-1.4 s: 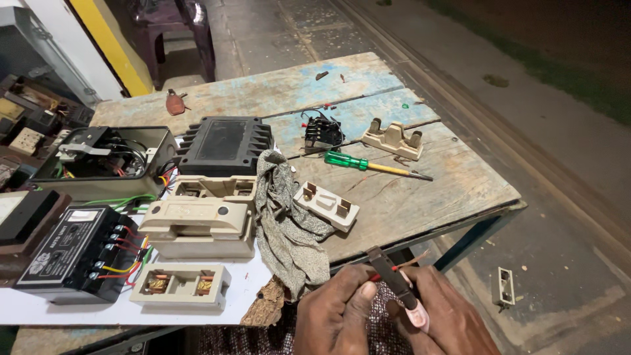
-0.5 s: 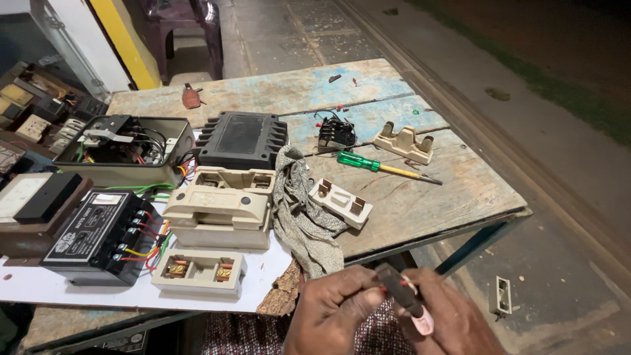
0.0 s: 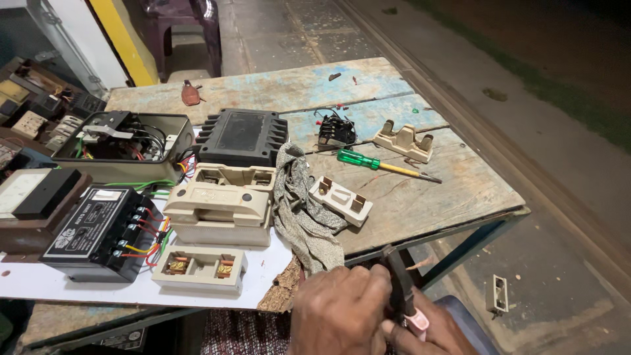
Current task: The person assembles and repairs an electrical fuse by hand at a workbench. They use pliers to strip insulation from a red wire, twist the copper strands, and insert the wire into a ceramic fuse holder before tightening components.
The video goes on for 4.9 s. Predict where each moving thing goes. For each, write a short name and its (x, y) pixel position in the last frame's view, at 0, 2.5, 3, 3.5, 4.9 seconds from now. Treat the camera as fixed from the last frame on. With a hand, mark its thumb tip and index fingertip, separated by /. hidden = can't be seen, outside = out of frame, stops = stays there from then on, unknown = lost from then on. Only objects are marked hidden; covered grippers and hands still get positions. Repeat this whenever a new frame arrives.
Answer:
pink-handled pliers: (407, 310) hidden hidden hidden (427, 195)
right hand: (394, 329)/(382, 278) (448, 340)/outside unknown

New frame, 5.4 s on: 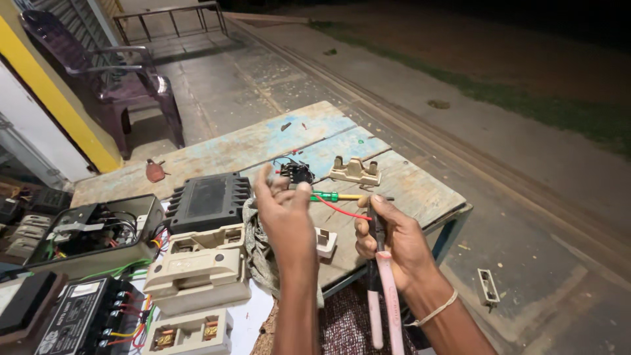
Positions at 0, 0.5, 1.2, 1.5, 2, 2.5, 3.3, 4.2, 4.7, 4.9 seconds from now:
pink-handled pliers: (381, 262) (383, 280) (411, 260) (386, 277) (377, 273) (366, 268) (369, 275) (369, 274) (364, 293) (365, 291)
short red wire: (343, 211) (357, 245) (321, 223) (319, 220) (316, 226) (340, 242) hidden (337, 231) (321, 240) (343, 258)
left hand: (304, 189)/(280, 163) (361, 264)/(352, 243) (313, 228)/(316, 226) (313, 226)/(321, 224) (314, 229)/(321, 232) (336, 242)/(342, 250) (333, 261)/(337, 255) (306, 232)/(325, 231) (302, 223)/(315, 233) (304, 211)/(315, 219)
right hand: (379, 198)/(365, 206) (363, 219)/(352, 225) (407, 211)/(386, 222) (378, 243)/(365, 246) (363, 298)/(362, 270) (354, 299)/(351, 257) (363, 309)/(361, 303) (365, 237)/(355, 229) (360, 244)/(356, 260) (356, 235)/(355, 255)

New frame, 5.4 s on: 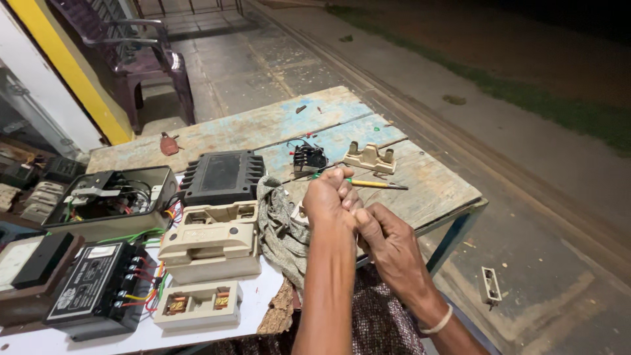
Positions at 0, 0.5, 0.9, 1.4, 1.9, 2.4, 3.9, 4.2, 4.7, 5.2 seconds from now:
pink-handled pliers: (375, 252) (371, 237) (377, 263) (368, 229) (366, 265) (368, 241) hidden (443, 235) (404, 243) (360, 253)
short red wire: (356, 218) (354, 204) (353, 193) (349, 196) (346, 199) (353, 191) (343, 212) (344, 188) (326, 186) (326, 187)
left hand: (338, 172)/(345, 174) (341, 170)/(349, 170) (329, 158)/(339, 158) (326, 170)/(333, 163) (312, 155)/(326, 155) (332, 156)/(343, 159) (327, 153)/(337, 155) (308, 121)/(322, 127) (279, 149)/(290, 151) (279, 153)/(294, 154)
right hand: (363, 212)/(364, 237) (376, 209)/(366, 232) (381, 200)/(369, 221) (346, 210)/(354, 219) (366, 203)/(361, 220) (377, 189)/(361, 202) (424, 192)/(409, 218) (505, 159)/(464, 184) (394, 238)/(385, 227) (349, 282)/(342, 244)

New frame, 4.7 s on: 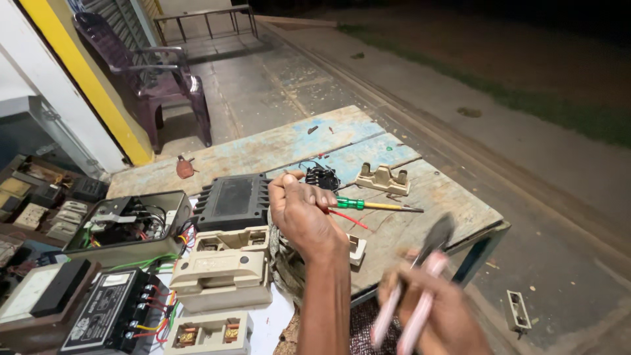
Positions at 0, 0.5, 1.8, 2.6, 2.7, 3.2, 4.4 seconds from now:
pink-handled pliers: (419, 272) (372, 282) (389, 281) (383, 292) (381, 292) (379, 292) (374, 297)
short red wire: (335, 213) (336, 216) (380, 252) hidden hidden hidden (355, 247)
left hand: (286, 175)/(298, 178) (286, 181)/(301, 182) (354, 273)/(365, 251) (357, 277)/(358, 265) (355, 278)/(356, 269) (355, 276)/(355, 271) (317, 202)/(325, 203)
right hand: (408, 267)/(398, 254) (362, 314)/(353, 272) (383, 296)/(385, 244) (375, 326)/(363, 283) (375, 325)/(362, 278) (366, 321)/(362, 285) (374, 244)/(364, 253)

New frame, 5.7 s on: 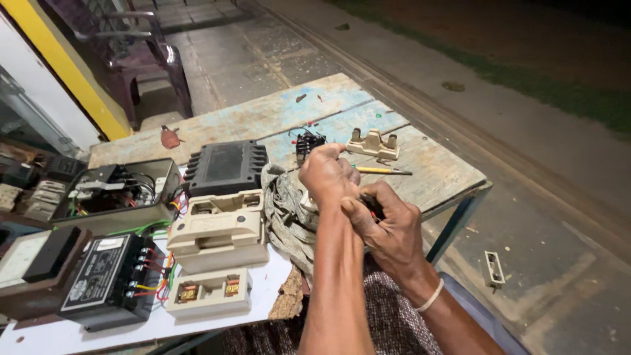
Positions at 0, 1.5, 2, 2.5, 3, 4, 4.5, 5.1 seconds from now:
pink-handled pliers: (373, 211) hidden (337, 277) (393, 248) (391, 219) (427, 172) (432, 182) (427, 206)
short red wire: hidden hidden hidden (326, 176) (332, 197) (371, 199) (359, 193) (343, 193)
left hand: (333, 147)/(336, 145) (335, 151)/(340, 149) (320, 126)/(326, 125) (286, 125)/(297, 126) (311, 134)/(327, 135) (370, 201)/(374, 208) (351, 203)/(351, 189) (353, 192)/(360, 187)
right hand: (344, 203)/(357, 201) (355, 190)/(365, 193) (378, 195)/(385, 191) (397, 197)/(389, 208) (376, 242)/(371, 228) (390, 183)/(397, 176) (400, 187)/(410, 183) (397, 209)/(403, 204)

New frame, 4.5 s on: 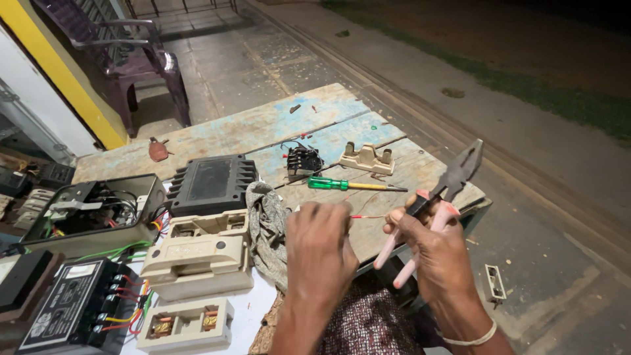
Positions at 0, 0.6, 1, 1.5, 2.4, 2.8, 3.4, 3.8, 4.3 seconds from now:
pink-handled pliers: (434, 206) (428, 230) (392, 257) (380, 278) (376, 281) (369, 282) (334, 277) stops
short red wire: (354, 217) (337, 215) (316, 196) (298, 193) (302, 192) (296, 190) (263, 170) (256, 166) (251, 168)
left hand: (344, 229)/(344, 215) (347, 215)/(356, 209) (322, 197)/(333, 199) (306, 192)/(317, 196) (311, 194)/(323, 197) (296, 186)/(312, 195) (260, 157)/(267, 167) (249, 149)/(259, 160) (242, 148)/(251, 157)
right hand: (399, 211)/(410, 206) (395, 233)/(402, 227) (378, 268)/(371, 259) (370, 307)/(372, 293) (368, 303)/(373, 282) (364, 308)/(368, 294) (333, 314)/(334, 288) (331, 314)/(332, 288) (333, 316)/(335, 293)

